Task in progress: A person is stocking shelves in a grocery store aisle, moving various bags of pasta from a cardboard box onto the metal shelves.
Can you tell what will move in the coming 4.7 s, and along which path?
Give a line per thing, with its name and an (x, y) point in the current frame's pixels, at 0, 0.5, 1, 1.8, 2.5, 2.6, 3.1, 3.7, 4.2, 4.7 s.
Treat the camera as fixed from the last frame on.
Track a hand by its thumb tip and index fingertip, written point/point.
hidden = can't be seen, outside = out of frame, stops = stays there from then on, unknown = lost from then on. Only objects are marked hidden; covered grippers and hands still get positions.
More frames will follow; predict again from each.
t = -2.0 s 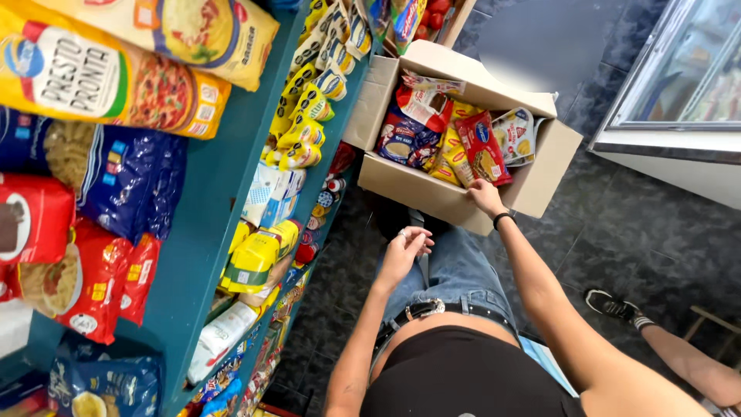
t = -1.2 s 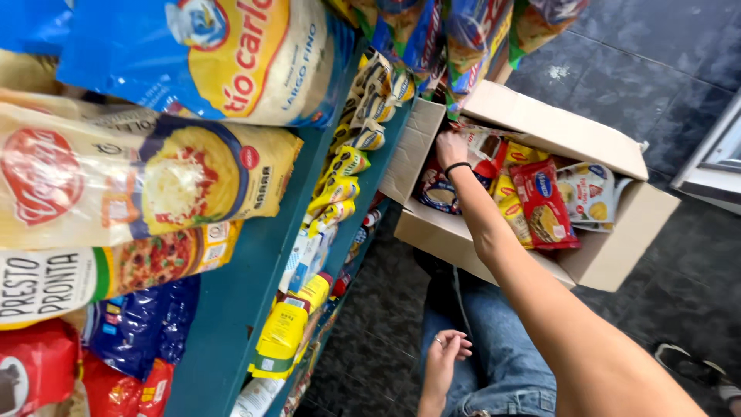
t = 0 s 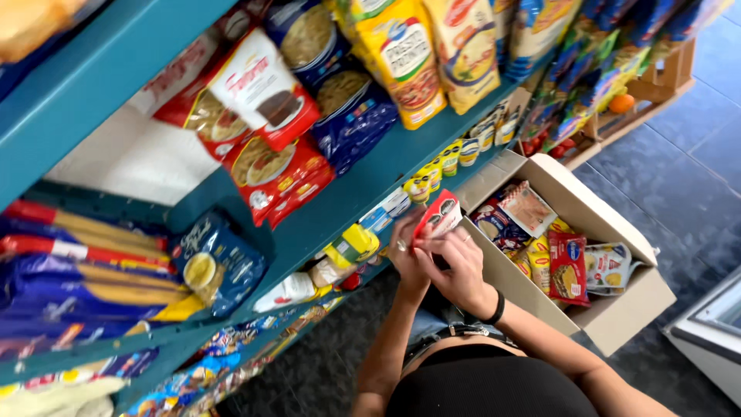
red and white Favorita chocolate cake mix bag: (439, 217) (348, 211) (333, 200) (334, 187) (325, 170) (296, 122) (289, 115) (285, 110) (297, 150) (297, 150)
left hand: (429, 225)/(426, 219) (320, 218)/(317, 211) (290, 194)/(283, 184) (325, 205)/(304, 181) (287, 172)/(279, 163) (244, 117)/(235, 110) (247, 109)/(207, 109) (297, 113)/(273, 88) (489, 248)/(497, 237) (529, 318)/(531, 314)
right hand: (420, 251)/(427, 249) (343, 198)/(337, 198) (308, 172)/(310, 166) (316, 159)/(314, 160) (315, 164)/(313, 134) (287, 111)/(289, 82) (286, 103)/(287, 80) (382, 220)/(368, 203) (526, 316)/(524, 311) (580, 304)/(590, 298)

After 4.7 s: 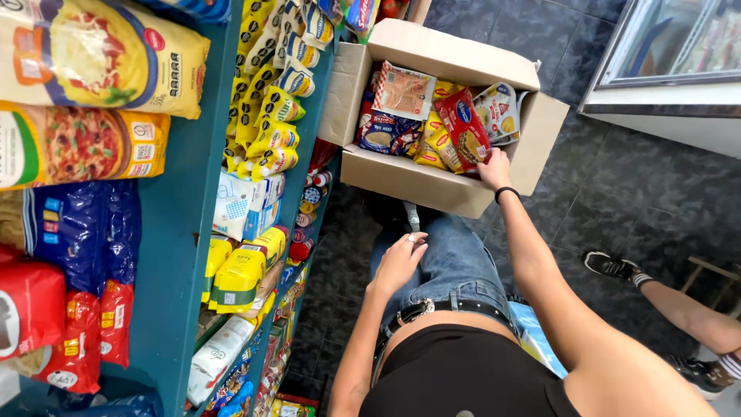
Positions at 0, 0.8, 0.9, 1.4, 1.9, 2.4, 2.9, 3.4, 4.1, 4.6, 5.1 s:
blue and red Terrabusi pasta bag: (388, 131) (388, 131) (388, 131) (376, 130) (372, 124) (282, 295) (282, 391) (308, 357) (274, 361) (211, 399) outside
dark blue Gusto Aldente pasta bag: (104, 407) (104, 407) (104, 407) (104, 407) (104, 407) (104, 407) (104, 407) outside (43, 271) (74, 233) (74, 233)
left hand: (424, 247)/(426, 236) (425, 234)/(428, 230) (422, 234)/(426, 229) (402, 242)/(407, 240) (372, 242)/(373, 234) (242, 343)/(270, 338) outside/(262, 405) (297, 392)/(291, 374) (259, 396)/(261, 377) outside/(188, 410) outside/(179, 412)
right hand: (481, 163)/(487, 151) (440, 137)/(438, 134) (412, 137)/(408, 130) (367, 108)/(374, 112) (374, 148)/(387, 144) (272, 286)/(274, 270) outside outside outside outside outside

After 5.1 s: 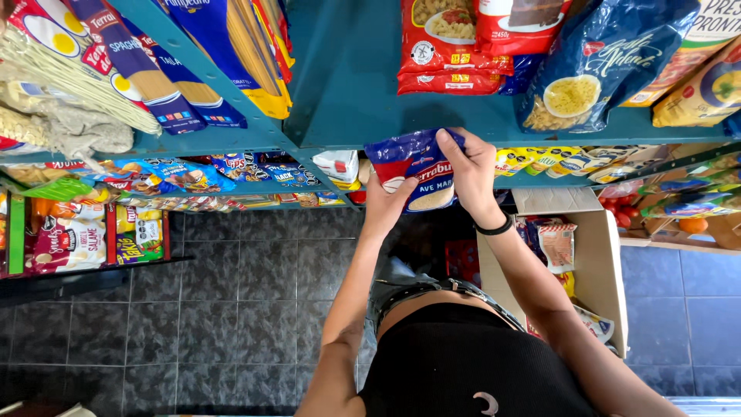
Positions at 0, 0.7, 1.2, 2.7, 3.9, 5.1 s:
blue and red Terrabusi pasta bag: (417, 171) (365, 18) (376, 20) (382, 33) stops
grated cheese sachet with orange back: (557, 246) (557, 246) (557, 246) (557, 246) (569, 342) (566, 354)
left hand: (420, 178)/(404, 155) outside outside (433, 154)/(437, 140) (541, 262)/(541, 261) (559, 246)/(549, 238)
right hand: (442, 132)/(431, 149) (458, 138)/(456, 133) (467, 141)/(461, 134) (544, 304)/(539, 295) (609, 339)/(613, 330) (562, 323)/(569, 315)

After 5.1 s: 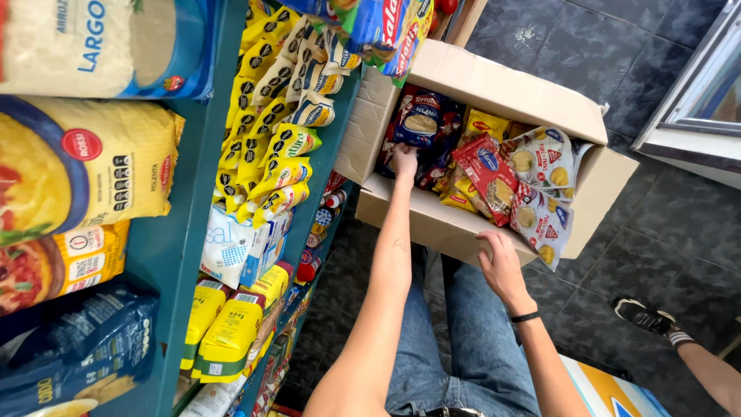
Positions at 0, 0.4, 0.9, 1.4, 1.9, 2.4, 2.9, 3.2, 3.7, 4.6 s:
blue and red Terrabusi pasta bag: (398, 158) (406, 140) (454, 205) (373, 329) outside outside outside outside outside outside
left hand: (415, 144)/(403, 142) (411, 113)/(406, 128) (436, 237)/(426, 217) (339, 388)/(305, 362) outside outside outside outside outside (392, 220)/(397, 216)
right hand: (482, 250)/(476, 236) (483, 267)/(478, 255) (506, 209)/(468, 199) (318, 392)/(327, 384) outside outside outside outside outside (439, 318)/(438, 310)

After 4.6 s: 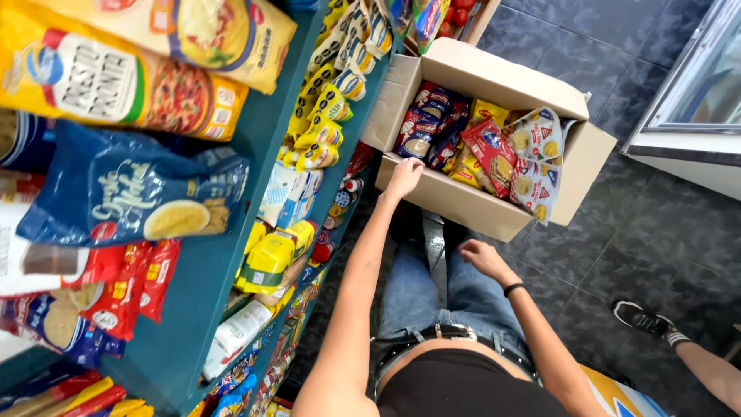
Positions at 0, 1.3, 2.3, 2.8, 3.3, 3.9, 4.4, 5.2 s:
blue and red Terrabusi pasta bag: (417, 137) (426, 139) (410, 227) (294, 336) (32, 384) (11, 347) (16, 356) (26, 356)
left hand: (422, 165)/(426, 164) (433, 141)/(406, 129) (393, 225)/(403, 220) (240, 376)/(252, 331) outside outside (33, 368)/outside (397, 226)/(414, 208)
right hand: (458, 253)/(457, 249) (484, 242)/(477, 246) (405, 242)/(423, 230) (287, 349)/(303, 335) (284, 385)/(279, 380) (298, 366)/(296, 359) (310, 353)/(309, 346) (420, 266)/(422, 259)

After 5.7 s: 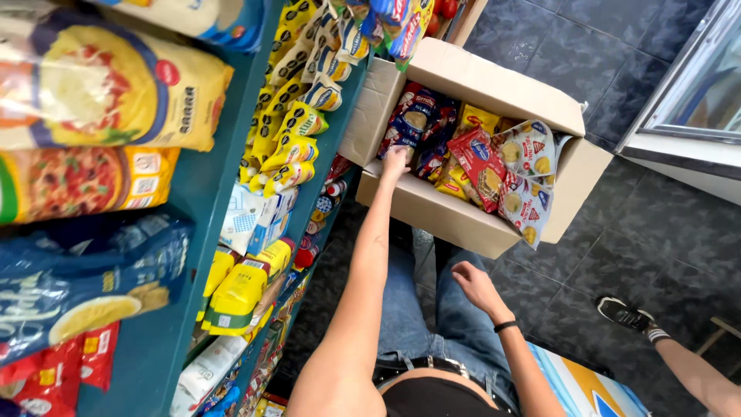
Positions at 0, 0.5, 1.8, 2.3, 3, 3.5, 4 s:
blue and red Terrabusi pasta bag: (401, 144) (410, 126) (372, 276) (239, 397) (204, 399) outside outside
left hand: (407, 150)/(408, 148) (417, 119)/(409, 128) (362, 337)/(353, 306) outside outside outside outside
right hand: (452, 274)/(451, 269) (459, 270)/(454, 271) (382, 267)/(377, 263) outside/(239, 390) outside outside outside

